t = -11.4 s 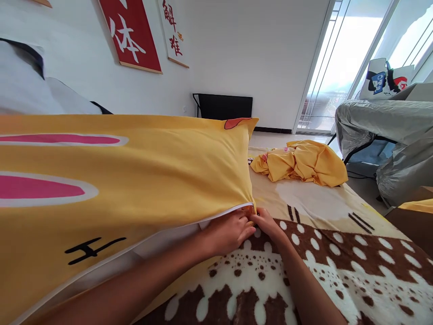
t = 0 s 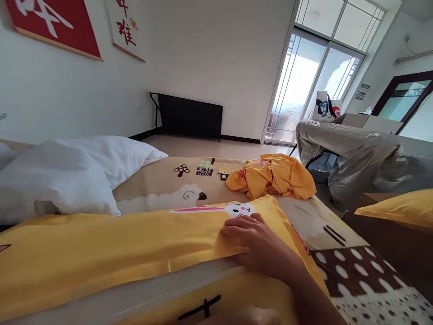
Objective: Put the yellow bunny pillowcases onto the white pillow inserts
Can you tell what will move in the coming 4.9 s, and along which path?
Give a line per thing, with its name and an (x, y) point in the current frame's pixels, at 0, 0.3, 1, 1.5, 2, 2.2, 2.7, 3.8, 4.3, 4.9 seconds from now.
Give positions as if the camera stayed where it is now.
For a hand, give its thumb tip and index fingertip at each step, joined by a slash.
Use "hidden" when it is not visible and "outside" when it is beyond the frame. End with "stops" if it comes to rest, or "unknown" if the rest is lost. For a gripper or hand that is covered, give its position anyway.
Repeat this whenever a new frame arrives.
pillow in yellow bunny pillowcase: (152, 257) (150, 258) (137, 261) (133, 266) (143, 267) (143, 263) (152, 264) (171, 255) (175, 252) (142, 261)
left hand: (279, 323)/outside (269, 291)/(268, 301) (271, 268)/(264, 245) (265, 257)/(273, 233) (270, 257)/(268, 236) (269, 256)/(265, 241) (271, 271)/(272, 253) (242, 245)/(255, 216) (242, 244)/(253, 216) (247, 249)/(258, 219)
right hand: (233, 255)/(221, 244) (267, 230)/(248, 218) (275, 228)/(264, 224) (261, 224)/(258, 220) (282, 227)/(270, 220) (278, 224)/(269, 221) (267, 228)/(264, 224) unknown

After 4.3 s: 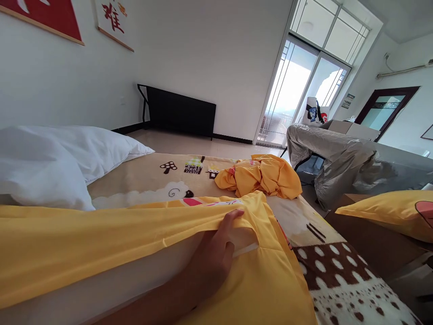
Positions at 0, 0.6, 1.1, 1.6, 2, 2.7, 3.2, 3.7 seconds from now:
pillow in yellow bunny pillowcase: (152, 250) (115, 260) (107, 299) (95, 299) (104, 266) (121, 277) (122, 274) (115, 278)
left hand: (224, 241)/(238, 213) (230, 246)/(243, 216) (70, 243)/(98, 246) (31, 275)/(57, 262) (216, 286)/(229, 251) (238, 232)/(242, 220) (239, 229)/(240, 221) (241, 233)/(245, 214)

